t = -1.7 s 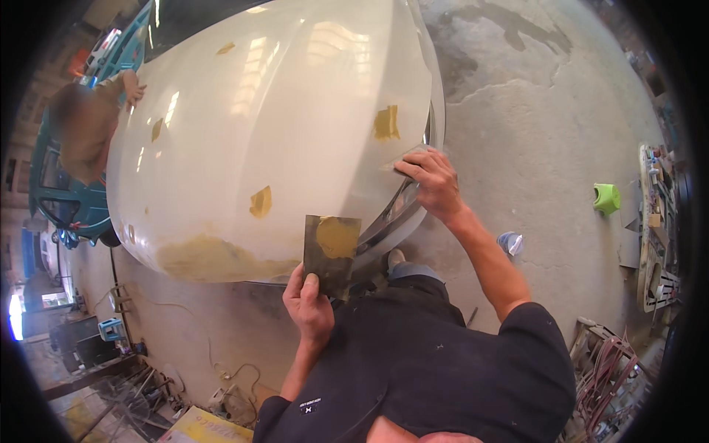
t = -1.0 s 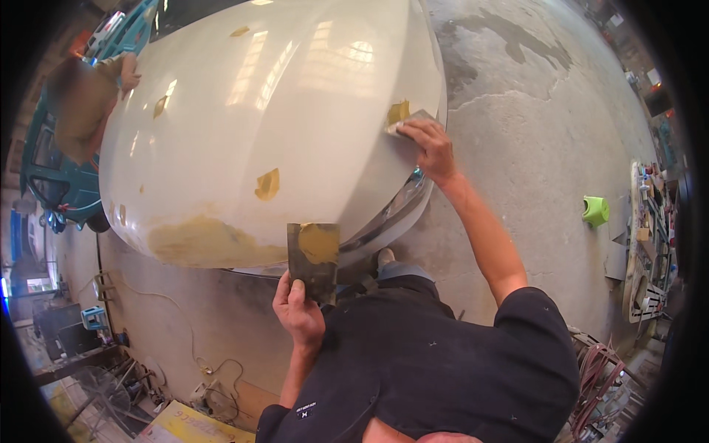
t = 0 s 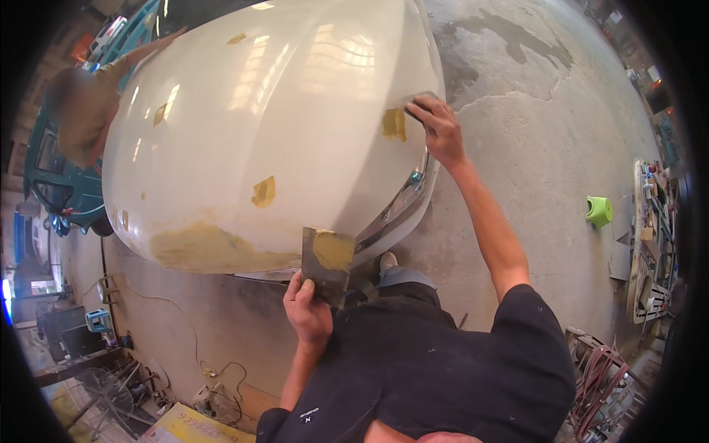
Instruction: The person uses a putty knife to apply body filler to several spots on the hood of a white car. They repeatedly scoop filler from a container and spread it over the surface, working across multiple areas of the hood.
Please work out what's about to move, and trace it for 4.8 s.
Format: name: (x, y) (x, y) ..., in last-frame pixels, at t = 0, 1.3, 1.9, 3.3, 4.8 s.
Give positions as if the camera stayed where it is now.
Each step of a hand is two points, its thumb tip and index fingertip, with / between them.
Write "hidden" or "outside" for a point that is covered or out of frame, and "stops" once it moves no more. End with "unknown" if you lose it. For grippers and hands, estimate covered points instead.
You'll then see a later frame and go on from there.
metal plate with yellow filler: (327, 266) (320, 264) (331, 251) (318, 254) (305, 258)
flat metal putty scraper: (422, 103) (399, 117) (403, 163) (406, 130) (342, 253)
left hand: (307, 282)/(312, 263) (302, 281)/(306, 263) (312, 269)/(313, 248) (303, 275)/(304, 255) (282, 275)/(286, 253)
right hand: (426, 117)/(410, 105) (411, 130)/(394, 118) (415, 183)/(397, 170) (405, 149)/(390, 135) (355, 255)/(328, 243)

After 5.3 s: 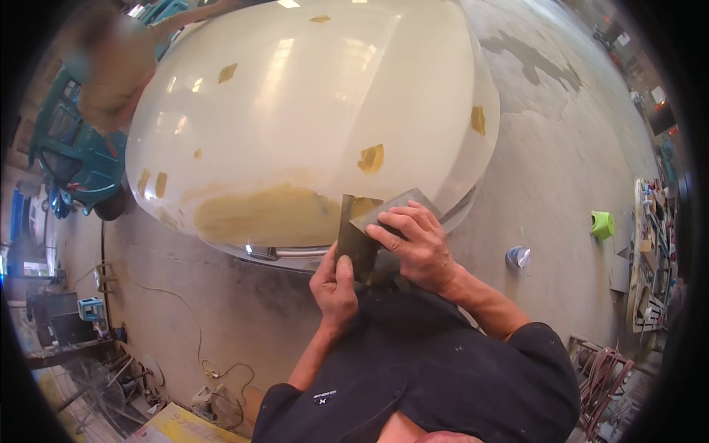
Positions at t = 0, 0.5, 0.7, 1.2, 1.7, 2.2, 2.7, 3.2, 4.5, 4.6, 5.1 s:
metal plate with yellow filler: (358, 237) (302, 249) (301, 257) (296, 253) (305, 247) (318, 240) (275, 230) (293, 238) (301, 237) (298, 242) (281, 250)
flat metal putty scraper: (395, 213) (400, 160) (395, 146) (397, 174) (404, 168) (354, 193) (394, 155) (392, 173) (386, 180) (394, 178) (421, 156)
left hand: (343, 257)/(342, 237) (285, 269)/(290, 250) (283, 275)/(287, 255) (279, 269)/(284, 250) (285, 263)/(291, 244) (301, 256)/(305, 237) (262, 251)/(264, 232) (277, 254)/(282, 238) (281, 254)/(287, 234) (278, 257)/(284, 239) (265, 266)/(269, 249)
right hand: (399, 241)/(376, 228) (413, 167)/(397, 153) (403, 158)/(385, 146) (395, 188)/(377, 170) (396, 176)/(378, 161) (361, 220)/(331, 210) (403, 169)/(384, 154) (388, 185)/(371, 169) (394, 192)/(377, 177) (400, 188)/(384, 173) (431, 148)/(424, 135)

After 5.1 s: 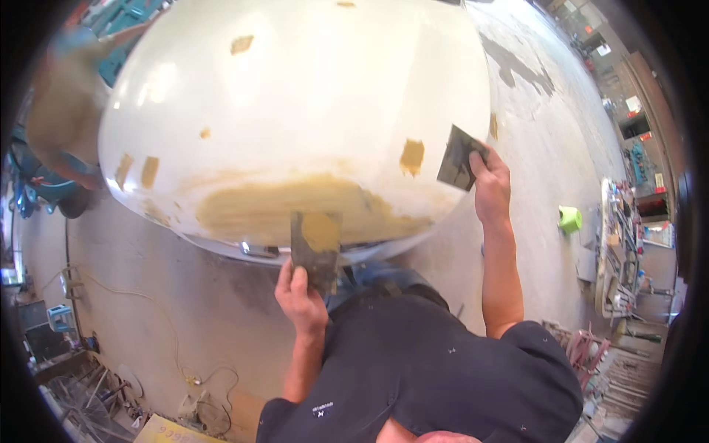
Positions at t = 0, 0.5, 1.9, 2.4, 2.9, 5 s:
metal plate with yellow filler: (316, 250) (292, 237) (286, 179) (289, 180) (285, 178) (293, 172)
flat metal putty scraper: (462, 158) (442, 88) (347, 6) (345, 8) (348, 7) outside
left hand: (299, 269)/(300, 249) (278, 260)/(279, 239) (264, 194)/(267, 183) (265, 196)/(266, 186) (264, 193)/(264, 183) (269, 186)/(270, 177)
right hand: (473, 152)/(465, 139) (463, 77)/(448, 65) (356, 5)/(344, 4) (357, 6)/(339, 6) (365, 11)/(348, 10) outside/(357, 4)

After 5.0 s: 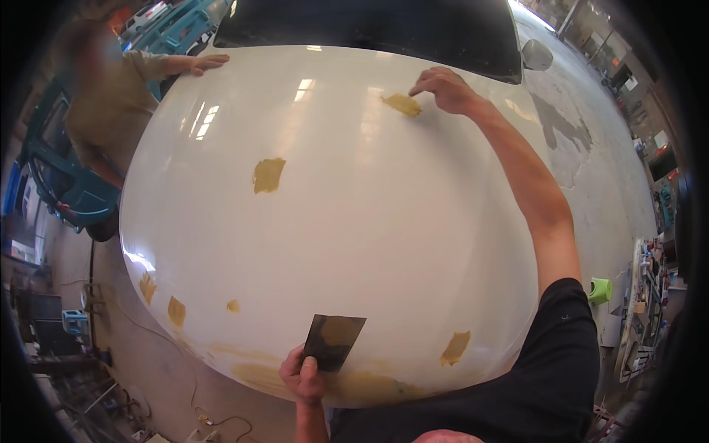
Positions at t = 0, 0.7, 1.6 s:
metal plate with yellow filler: (333, 342) (345, 336) (293, 349)
flat metal putty scraper: (422, 87) (295, 148) (283, 344)
left hand: (308, 359)/(309, 342) (318, 352)/(321, 334) (266, 360)/(274, 339)
right hand: (441, 93)/(416, 96) (319, 142)/(296, 144) (301, 362)/(272, 335)

